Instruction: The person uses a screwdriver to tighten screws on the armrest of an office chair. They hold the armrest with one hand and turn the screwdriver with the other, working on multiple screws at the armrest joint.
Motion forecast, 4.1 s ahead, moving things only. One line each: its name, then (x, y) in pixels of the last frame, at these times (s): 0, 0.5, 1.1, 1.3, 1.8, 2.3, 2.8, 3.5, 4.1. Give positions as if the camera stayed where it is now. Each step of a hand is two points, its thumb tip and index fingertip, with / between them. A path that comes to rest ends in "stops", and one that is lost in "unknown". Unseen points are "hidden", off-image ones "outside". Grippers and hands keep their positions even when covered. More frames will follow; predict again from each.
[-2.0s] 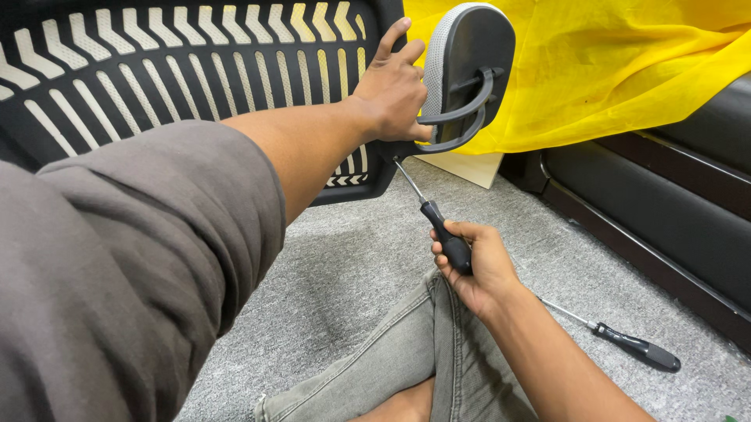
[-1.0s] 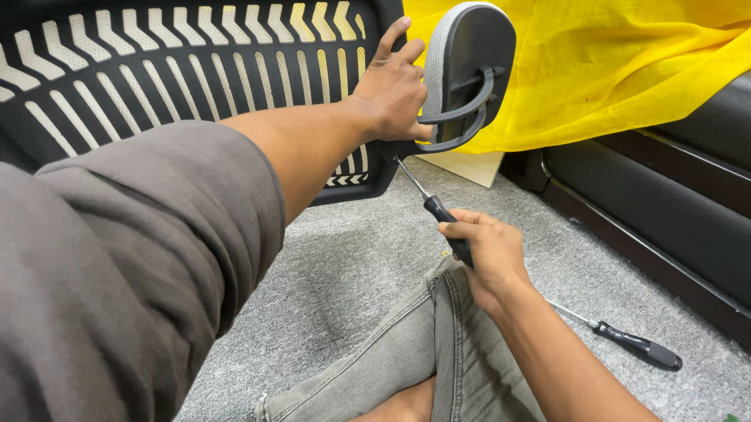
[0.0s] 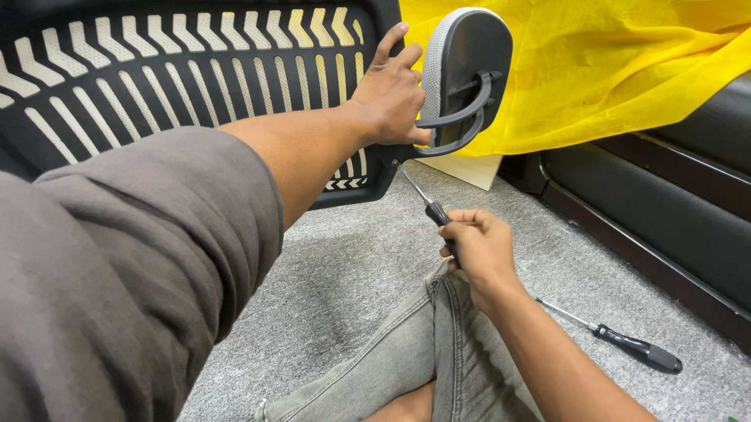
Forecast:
right hand: (443, 228)/(445, 219) (448, 228)/(447, 222) (445, 228)/(427, 236) (422, 244)/(430, 236) (434, 236)/(436, 217) (448, 216)/(440, 212) (445, 223)/(430, 213) (431, 227)/(426, 234) (437, 216)/(429, 216)

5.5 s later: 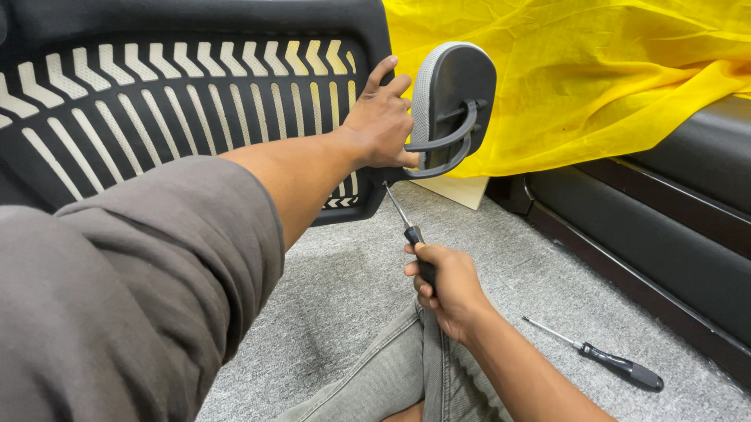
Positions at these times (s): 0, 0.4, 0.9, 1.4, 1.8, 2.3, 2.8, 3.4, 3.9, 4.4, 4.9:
right hand: (417, 246)/(406, 252) (415, 263)/(416, 245) (426, 237)/(421, 242) (416, 255)/(407, 241) (430, 231)/(419, 238) (440, 258)/(437, 233) (433, 234)/(426, 233) (428, 263)/(426, 222) (418, 250)/(414, 229) (421, 267)/(421, 225) (418, 246)/(423, 221)

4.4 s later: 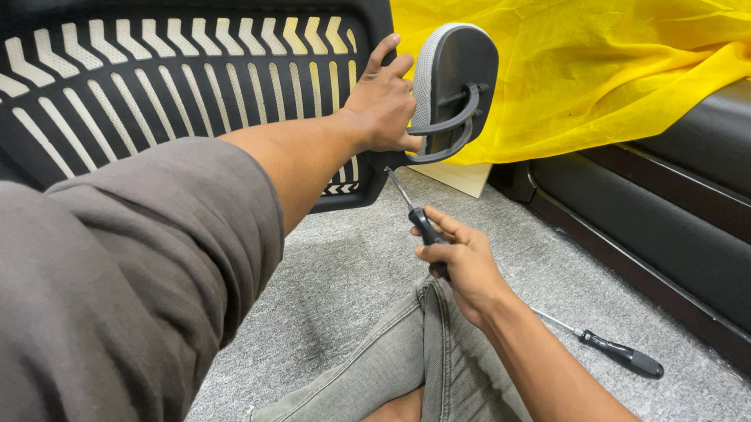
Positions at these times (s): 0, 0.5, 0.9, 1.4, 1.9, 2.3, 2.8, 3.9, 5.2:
right hand: (422, 255)/(422, 212) (419, 234)/(424, 208) (419, 247)/(418, 210) (423, 230)/(416, 234) (434, 246)/(419, 223) (440, 224)/(430, 230) (419, 240)/(423, 220) (423, 237)/(432, 211) (416, 249)/(405, 228)

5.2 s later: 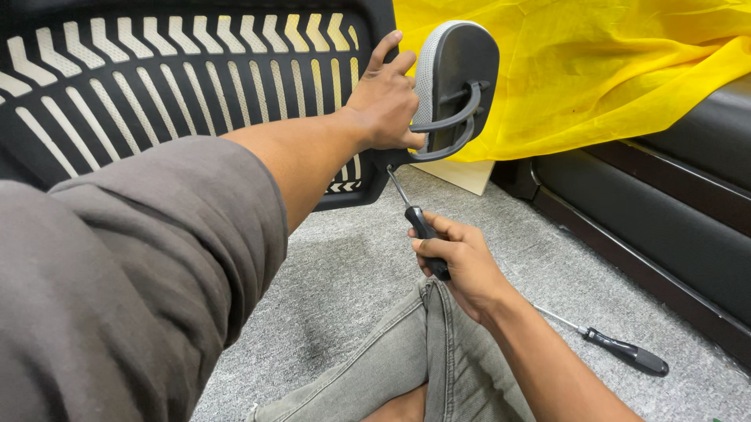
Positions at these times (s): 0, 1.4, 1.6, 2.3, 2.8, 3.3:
right hand: (418, 246)/(407, 225) (430, 237)/(426, 245) (421, 245)/(431, 233) (417, 251)/(424, 226) (417, 247)/(407, 229) (420, 231)/(412, 232)

